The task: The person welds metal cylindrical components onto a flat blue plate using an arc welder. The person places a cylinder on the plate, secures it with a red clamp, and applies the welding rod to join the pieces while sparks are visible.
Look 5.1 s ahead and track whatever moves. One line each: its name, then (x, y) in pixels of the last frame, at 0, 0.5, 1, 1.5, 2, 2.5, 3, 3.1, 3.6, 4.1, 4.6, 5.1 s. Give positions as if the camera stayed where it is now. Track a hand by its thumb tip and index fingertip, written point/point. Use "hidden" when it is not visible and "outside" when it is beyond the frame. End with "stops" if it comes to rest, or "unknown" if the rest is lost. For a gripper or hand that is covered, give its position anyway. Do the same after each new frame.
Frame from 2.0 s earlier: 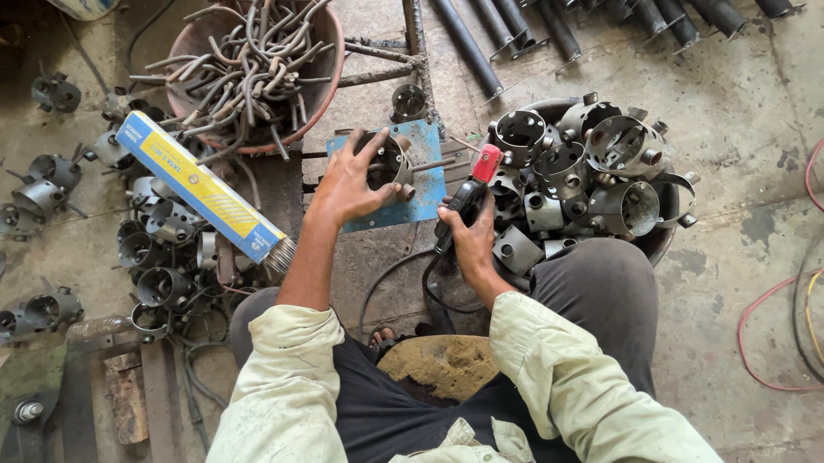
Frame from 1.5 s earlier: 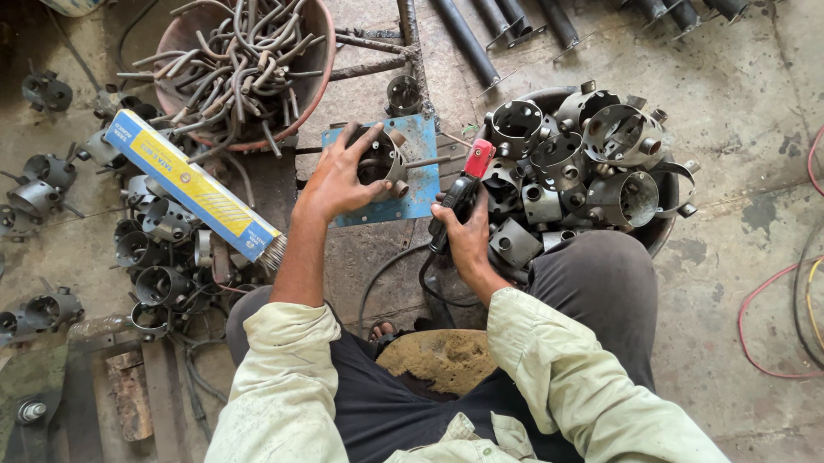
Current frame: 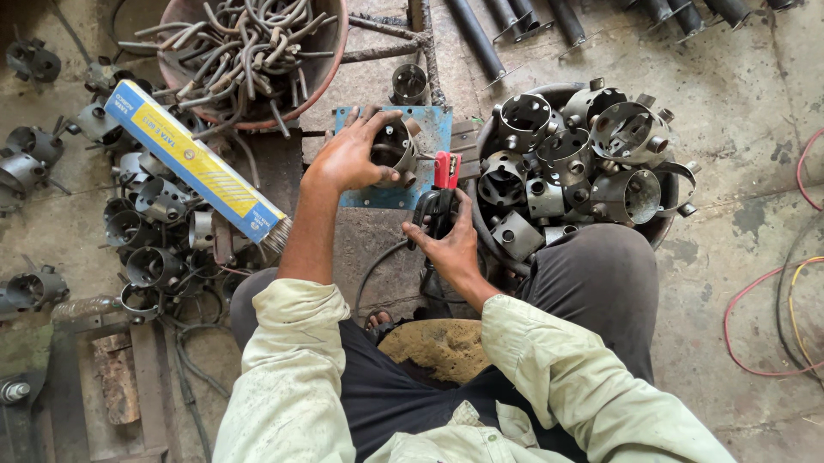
red and black electrode holder: (439, 202) (437, 201) (437, 200) (433, 200) (433, 202) (442, 196) (433, 198) (432, 199) (429, 202) (430, 203) (461, 183) (480, 172)
left hand: (393, 187)/(398, 111) (394, 187)/(398, 110) (392, 186)/(397, 111) (389, 167)/(399, 108) (392, 165)/(401, 125) (393, 181)/(396, 115) (389, 183)/(387, 98) (390, 182)/(380, 88) (387, 174)/(382, 96) (393, 174)/(375, 92) (392, 182)/(376, 92) (394, 158)/(363, 84)
right hand: (405, 226)/(453, 188) (402, 227)/(449, 185) (404, 225)/(450, 185) (400, 226)/(442, 184) (399, 225)/(440, 184) (406, 220)/(450, 181) (400, 223)/(443, 185) (400, 224)/(443, 185) (399, 226)/(430, 189) (399, 227)/(433, 190) (427, 204)/(460, 175) (449, 188)/(479, 165)

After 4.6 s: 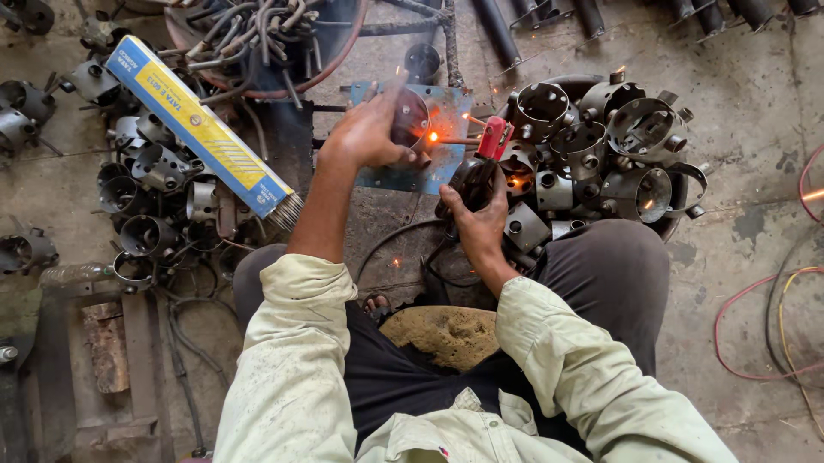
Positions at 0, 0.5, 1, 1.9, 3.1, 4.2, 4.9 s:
red and black electrode holder: (480, 170) (501, 160) (489, 163) (484, 158) (452, 163) stops
left hand: (409, 163)/(400, 69) (414, 139)/(389, 59) (406, 153)/(406, 74) (410, 158)/(409, 79) (406, 156)/(403, 79) (397, 155)/(399, 83) (407, 151)/(373, 57)
right hand: (444, 188)/(480, 162) (469, 174)/(500, 153) (461, 180)/(489, 156) (457, 182)/(493, 152) (422, 188)/(469, 154) (420, 190)/(463, 153) (420, 190)/(470, 161)

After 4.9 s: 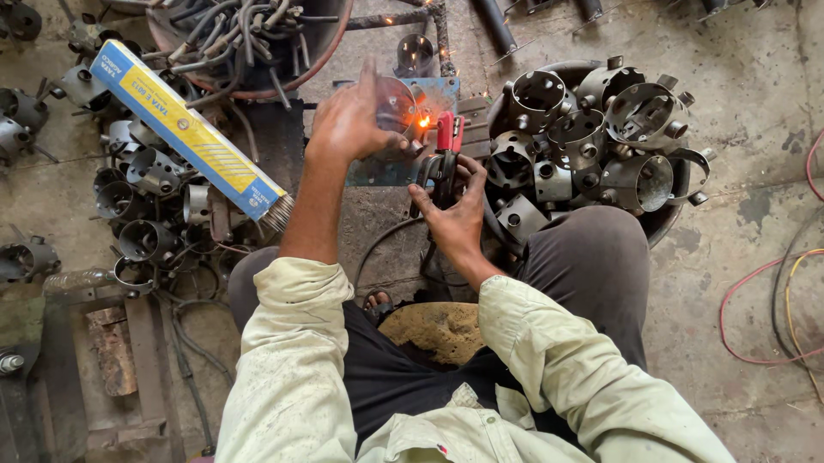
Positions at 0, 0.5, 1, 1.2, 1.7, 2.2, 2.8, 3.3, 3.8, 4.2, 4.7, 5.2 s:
red and black electrode holder: (443, 165) (441, 165) (450, 162) (446, 163) (441, 165) (441, 166) (446, 164) (440, 163) (439, 162) (441, 164) (487, 137) (546, 148)
left hand: (398, 149)/(360, 55) (397, 136)/(360, 47) (403, 148)/(358, 53) (401, 147)/(359, 53) (407, 152)/(359, 52) (400, 146)/(360, 53) (401, 146)/(357, 51) (406, 153)/(359, 50) (403, 150)/(359, 52) (394, 137)/(361, 52) (400, 152)/(367, 46) (396, 158)/(360, 86)
right hand: (412, 188)/(462, 157) (412, 185)/(454, 155) (419, 182)/(468, 155) (417, 183)/(463, 157) (411, 187)/(456, 158) (409, 187)/(454, 158) (414, 183)/(460, 154) (411, 183)/(457, 154) (409, 182)/(455, 152) (410, 180)/(452, 152) (471, 151)/(501, 133) (564, 133)/(541, 129)

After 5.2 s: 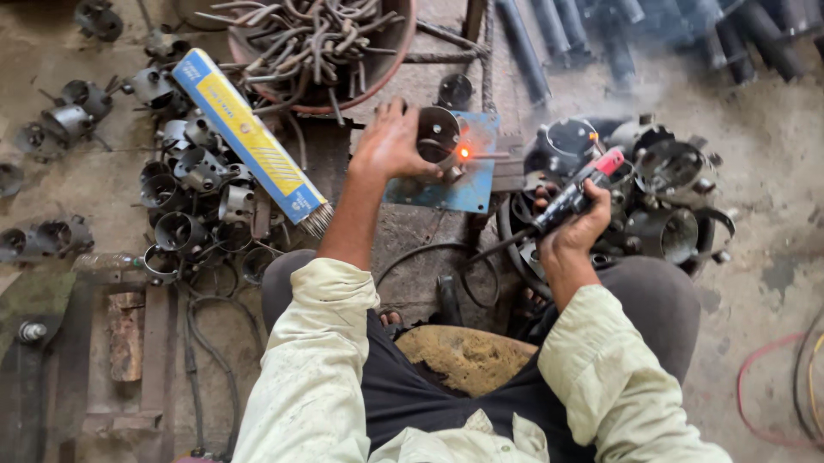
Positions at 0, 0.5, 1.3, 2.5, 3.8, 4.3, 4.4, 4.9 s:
red and black electrode holder: (574, 194) (556, 197) (562, 198) (573, 208) (560, 225) (538, 232) (541, 213) (566, 198)
metal cylinder with rod prongs: (434, 139) (439, 138) (167, 134) (94, 189) stops
left hand: (435, 182)/(412, 114) (436, 178)/(413, 101) (118, 154)/(160, 159) outside outside outside outside (659, 438)/(689, 429)
right hand: (593, 183)/(572, 176) (574, 185)/(551, 186) (578, 184)/(559, 183) (584, 193)/(568, 195) (570, 209)/(552, 215) (546, 217)/(529, 227) (549, 202)/(531, 210) (574, 174)/(558, 179)

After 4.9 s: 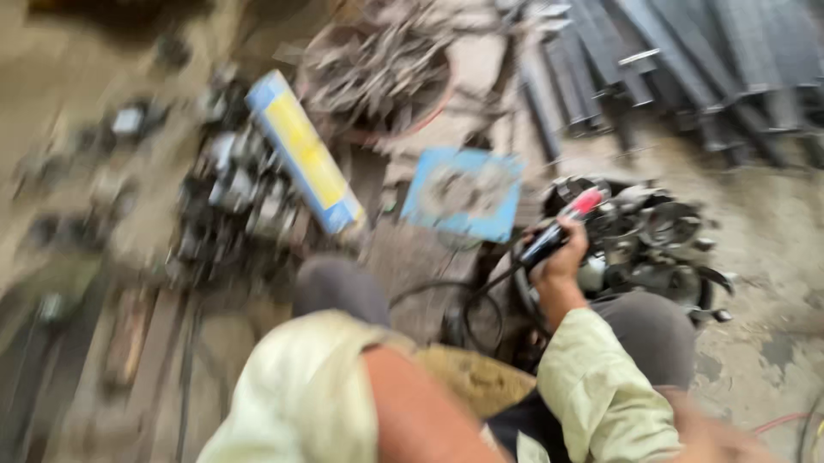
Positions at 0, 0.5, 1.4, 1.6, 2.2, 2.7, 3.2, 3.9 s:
bent metal rod: hidden hidden (377, 161) (386, 160) (469, 187) (472, 200) (465, 206) (457, 196)
left hand: (629, 377)/(653, 369) (434, 160)/(426, 128) (374, 157)/(353, 141) (387, 169)/(377, 144) (463, 179)/(468, 170) (461, 188)/(473, 180) (460, 182)/(474, 177) (461, 181)/(473, 178)
right hand: (564, 212)/(551, 216) (572, 224)/(555, 228) (566, 229)/(553, 232) stops

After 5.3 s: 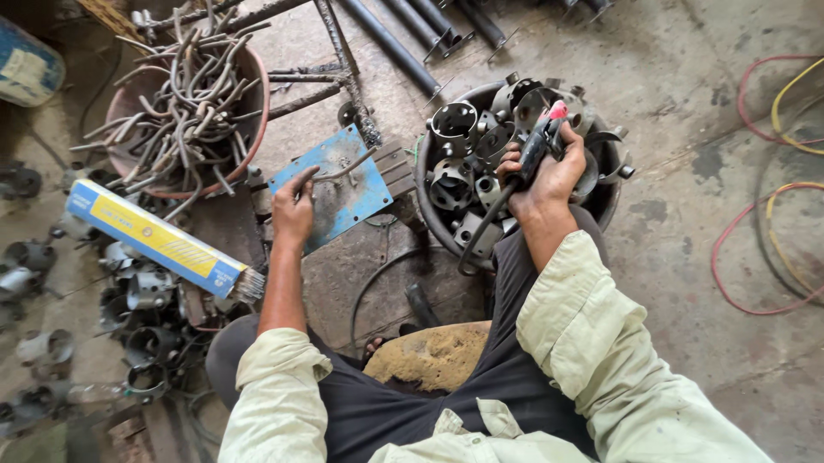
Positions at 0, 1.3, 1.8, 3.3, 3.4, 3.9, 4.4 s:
red and black electrode holder: (537, 148) (552, 133) (516, 135) (424, 178) (419, 182) (392, 193) (376, 191)
bent metal rod: (330, 176) (318, 189) (318, 189) (336, 184) stops
perforated metal cylinder with nuts: (453, 126) (451, 133) (375, 124) (312, 183) (308, 185) stops
left hand: (310, 178)/(314, 162) (452, 151)/(452, 137) (391, 166)/(339, 117) (301, 195)/(276, 201) (303, 195)/(272, 193) (317, 208)/(270, 186) (324, 210)/(262, 179)
right hand: (572, 122)/(526, 135) (578, 122)/(543, 129) (541, 121)/(504, 130) (436, 165)/(419, 181) (428, 170)/(413, 187) (388, 201)/(389, 193) (357, 230)/(391, 184)

